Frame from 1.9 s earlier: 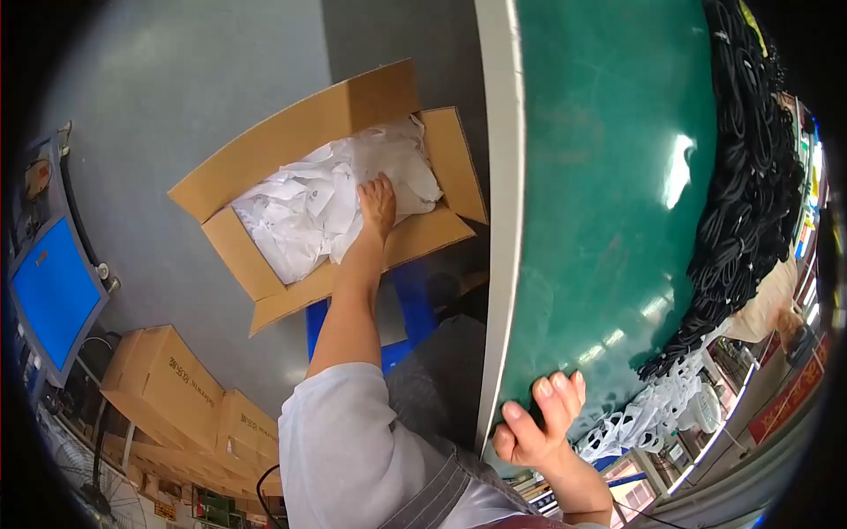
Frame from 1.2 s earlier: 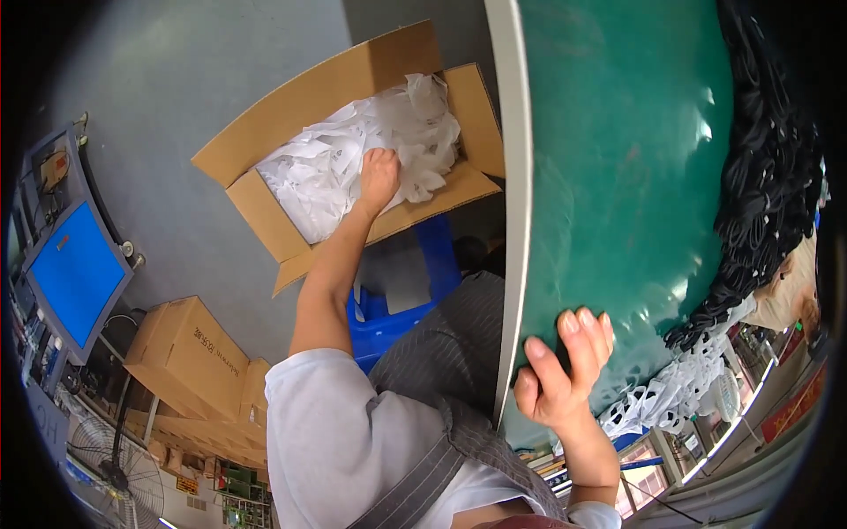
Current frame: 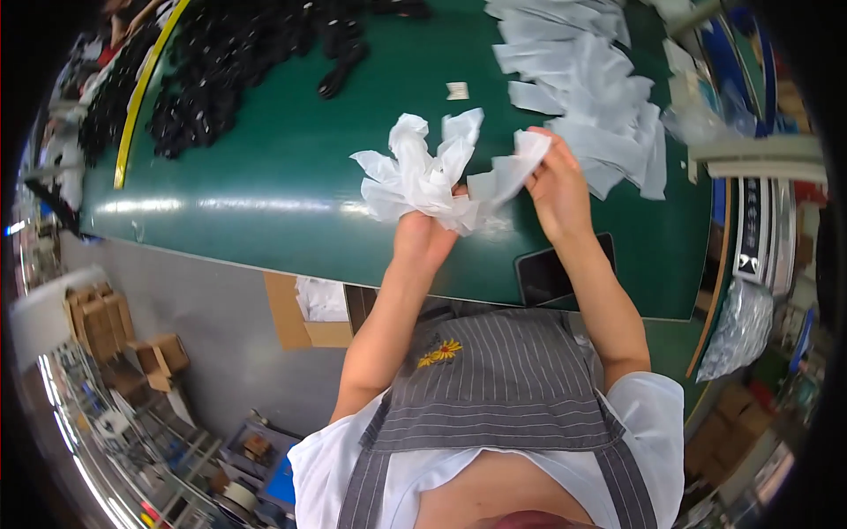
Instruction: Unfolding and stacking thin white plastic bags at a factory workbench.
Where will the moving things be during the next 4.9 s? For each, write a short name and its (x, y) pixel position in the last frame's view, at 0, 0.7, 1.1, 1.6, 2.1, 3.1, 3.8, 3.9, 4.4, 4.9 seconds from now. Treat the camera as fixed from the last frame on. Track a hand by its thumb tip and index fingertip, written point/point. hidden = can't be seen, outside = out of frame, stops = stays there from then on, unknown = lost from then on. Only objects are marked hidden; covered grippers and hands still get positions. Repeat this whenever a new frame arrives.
bunch of crumpled white plastic bags: (421, 175) (463, 173) (454, 192) (492, 233) (418, 181) (425, 206) (424, 213) (422, 216) (415, 189) (418, 190)
thin white plastic bag: hidden hidden hidden hidden (507, 211) (510, 256) (518, 222) stops
thin white plastic bag: hidden hidden hidden hidden hidden (435, 155) (475, 145) (480, 153) (499, 240) (495, 229)
left hand: (431, 176)/(443, 168) (485, 218)/(475, 183) (467, 176)/(463, 167) (491, 245)/(475, 193) (424, 183)/(421, 166) (446, 207)/(450, 188) (454, 221)/(468, 210) (452, 221)/(465, 208) (460, 193)/(456, 174) (465, 194)/(452, 181)
right hand: (549, 141)/(534, 129) (494, 184)/(479, 185) (512, 168)/(498, 161) (508, 168)/(498, 158) (532, 223)/(522, 231) (469, 180)/(478, 174) (484, 151)/(480, 162) (494, 153)/(490, 163) (499, 205)/(503, 210) (496, 203)/(501, 208)

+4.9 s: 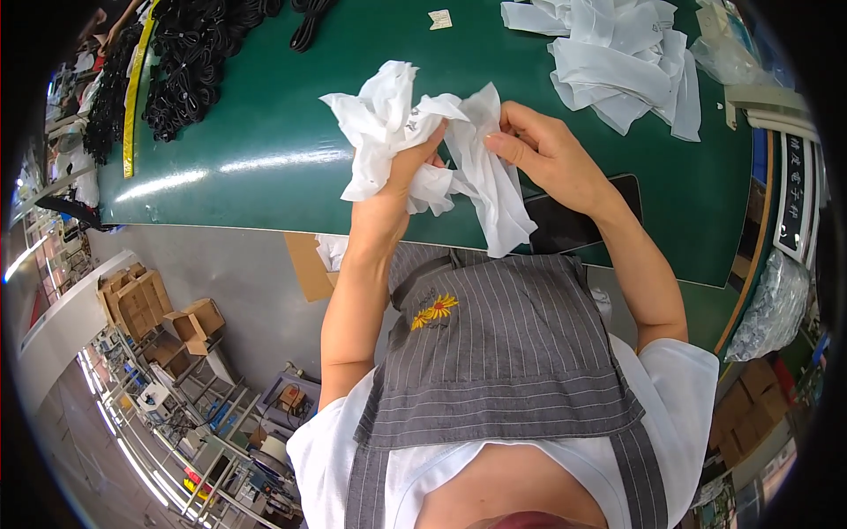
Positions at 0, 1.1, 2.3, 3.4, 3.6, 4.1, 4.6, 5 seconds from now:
bunch of crumpled white plastic bags: (388, 132) (395, 130) (365, 142) (402, 130) (415, 123) (421, 146) (423, 147) (403, 162)
thin white plastic bag: (487, 169) (498, 187) (471, 166) (481, 186) (478, 178) (490, 191) stops
left hand: (442, 131)/(430, 117) (446, 132)/(437, 116) (395, 126)/(391, 134) (430, 138)/(422, 128) (438, 131)/(431, 123) (446, 144)/(458, 133) (449, 146)/(456, 130) (411, 140)/(457, 136)
right hand: (486, 139)/(496, 144) (484, 154)/(485, 151) (530, 179)/(533, 188) (546, 228)/(552, 223) (496, 202)/(492, 197) (495, 177)/(505, 176) (502, 165)/(516, 163) (478, 157)/(486, 144)

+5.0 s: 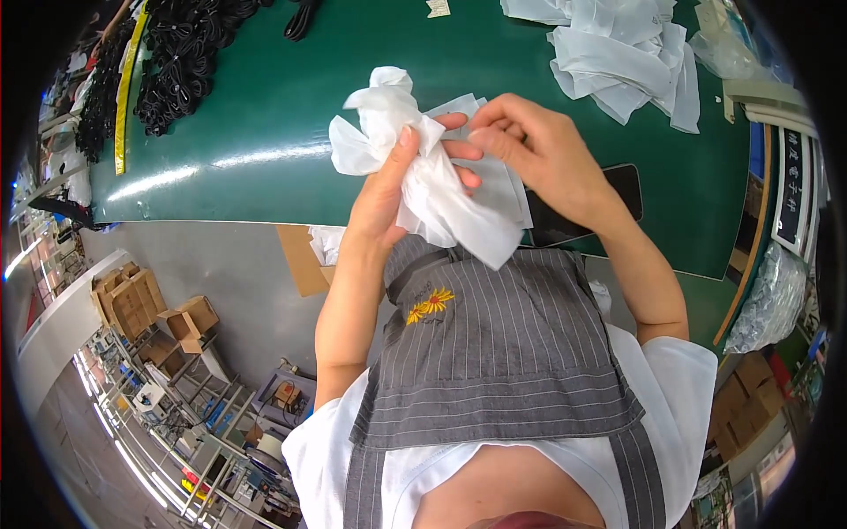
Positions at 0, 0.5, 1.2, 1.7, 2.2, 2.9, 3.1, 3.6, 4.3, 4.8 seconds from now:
bunch of crumpled white plastic bags: (401, 148) (373, 138) (407, 121) (349, 114) (341, 119) (401, 122) (400, 118) (400, 113) (412, 106) (385, 126)
thin white plastic bag: (470, 218) (482, 168) (480, 168) (468, 159) (461, 157) (484, 188) (483, 179) (496, 172) (487, 170) (457, 191)
left hand: (409, 125)/(456, 122) (414, 127)/(425, 121) (451, 136)/(441, 116) (395, 111)/(396, 109) (387, 111)/(395, 117) (428, 132)/(432, 124) (433, 132)/(437, 125) (428, 126)/(434, 120) (438, 125)/(442, 120) (423, 134)/(427, 127)
right hand: (478, 143)/(486, 130) (481, 128)/(465, 113) (481, 117)/(476, 88) (512, 173)/(511, 175) (514, 197)/(510, 211) (480, 147)/(488, 136) (486, 121)/(492, 106) (476, 119)/(479, 104) (473, 105)/(482, 96) (482, 94)/(476, 85)

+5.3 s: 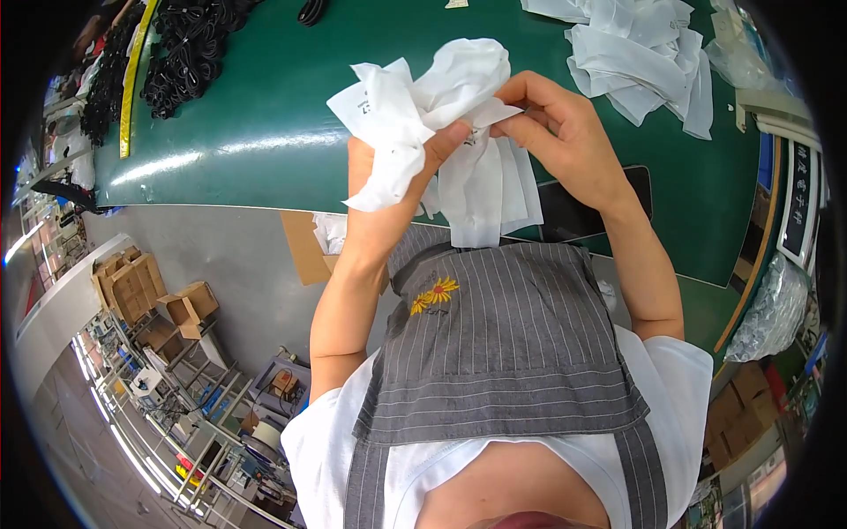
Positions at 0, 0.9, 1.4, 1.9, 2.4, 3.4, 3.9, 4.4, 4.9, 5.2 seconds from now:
bunch of crumpled white plastic bags: (404, 116) (398, 114) (403, 95) (342, 100) (362, 98) (392, 118) (324, 151) (363, 136) (384, 131) (386, 119)
thin white plastic bag: (487, 126) (483, 134) (509, 164) (450, 125) (466, 157) (472, 171) (472, 171) hidden hidden hidden
thin white plastic bag: hidden hidden hidden hidden hidden (434, 74) (481, 148) (460, 150) (472, 156) (494, 147)
left hand: (460, 125)/(450, 99) (430, 111)/(430, 106) (447, 99)/(446, 106) (389, 86)/(390, 95) (396, 96)/(394, 96) (443, 132)/(436, 107) (380, 121)/(389, 113) (424, 115)/(423, 110) (446, 138)/(433, 103) (454, 141)/(442, 107)
right hand: (502, 118)/(493, 109) (463, 119)/(481, 90) (496, 76)/(486, 74) (502, 168)/(490, 156) (487, 179)/(486, 187) (470, 145)/(464, 120) (489, 124)/(480, 85) (481, 129)/(488, 107) (473, 94)/(477, 91) (488, 77)/(491, 77)

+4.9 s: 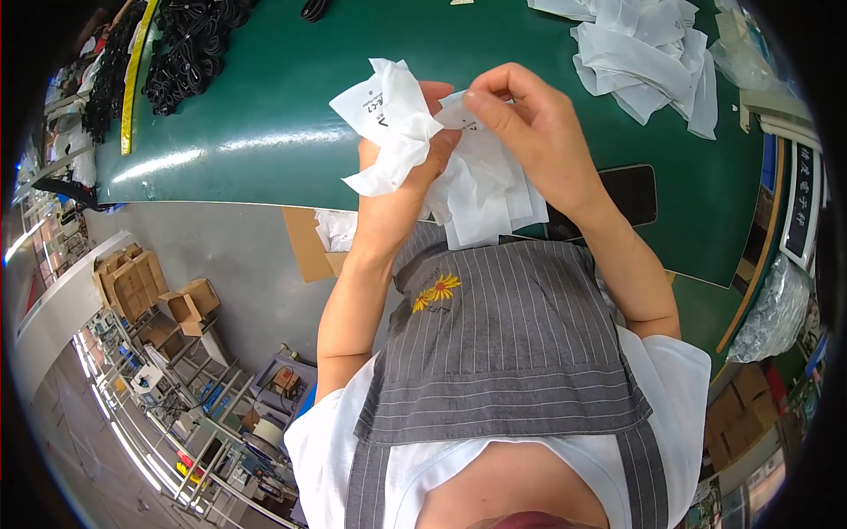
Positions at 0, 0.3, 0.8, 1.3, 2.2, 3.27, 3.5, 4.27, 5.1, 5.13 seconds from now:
bunch of crumpled white plastic bags: (390, 126) (393, 113) (344, 108) (330, 111) (320, 130) (421, 89) (409, 89) (404, 82) (380, 123) (388, 121)
thin white plastic bag: (479, 152) (501, 143) (460, 121) (469, 116) (457, 118) (498, 176) (495, 174) (480, 163) (470, 182) (470, 182)
left hand: (453, 133)/(440, 98) (461, 137)/(448, 102) (409, 87)/(411, 91) (385, 89)/(386, 88) (375, 109)/(378, 91) (441, 105)/(440, 92) (430, 98)/(433, 82) (432, 101)/(429, 100) (439, 136)/(421, 93) (443, 139)/(424, 94)
right hand: (481, 90)/(485, 86) (496, 73)/(499, 73) (500, 151)/(504, 142) (546, 168)/(544, 153) (560, 140)/(549, 156) (479, 130)/(490, 128) (485, 162)/(492, 160) (494, 235)/(488, 205) (462, 166)/(457, 153) (464, 159)/(458, 145)

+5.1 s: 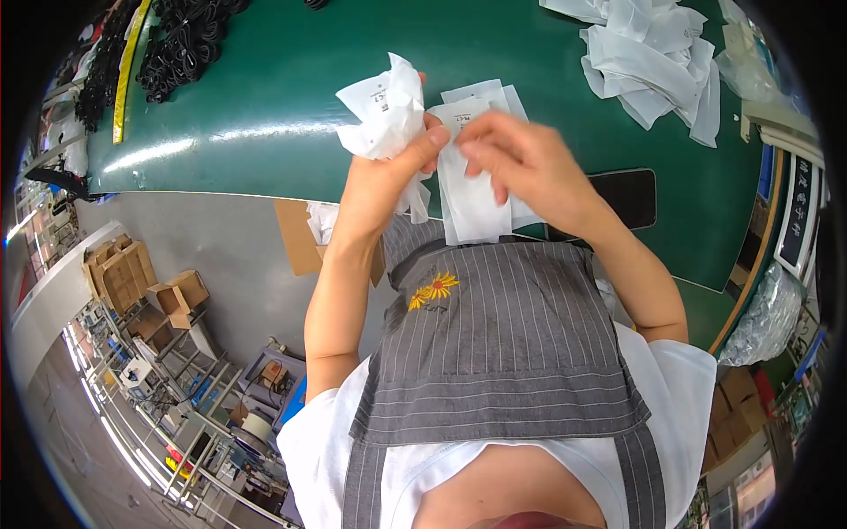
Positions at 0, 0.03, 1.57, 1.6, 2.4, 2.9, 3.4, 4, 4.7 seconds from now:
bunch of crumpled white plastic bags: (384, 114) (392, 112) (347, 102) (344, 100) (361, 98) (391, 119) (424, 84) (412, 152) (377, 110)
thin white plastic bag: hidden hidden (433, 138) (429, 136) (460, 153) (470, 159) (469, 167) (469, 167) hidden
thin white plastic bag: hidden hidden hidden hidden hidden hidden (428, 64) (468, 114) (485, 153)
left hand: (446, 130)/(427, 85) (449, 133)/(429, 87) (386, 78)/(396, 89) (381, 77)/(393, 87) (397, 91)/(398, 95) (418, 115)/(418, 102) (454, 84)/(465, 75) (477, 124)/(490, 135) (443, 82)/(445, 91)
right hand: (467, 161)/(461, 148) (469, 155)/(462, 140) (451, 230)/(450, 157) (449, 236)/(447, 163) (515, 217)/(521, 198) (458, 180)/(458, 159) (471, 172)/(466, 140) (501, 94)/(495, 82) (512, 90)/(505, 93)

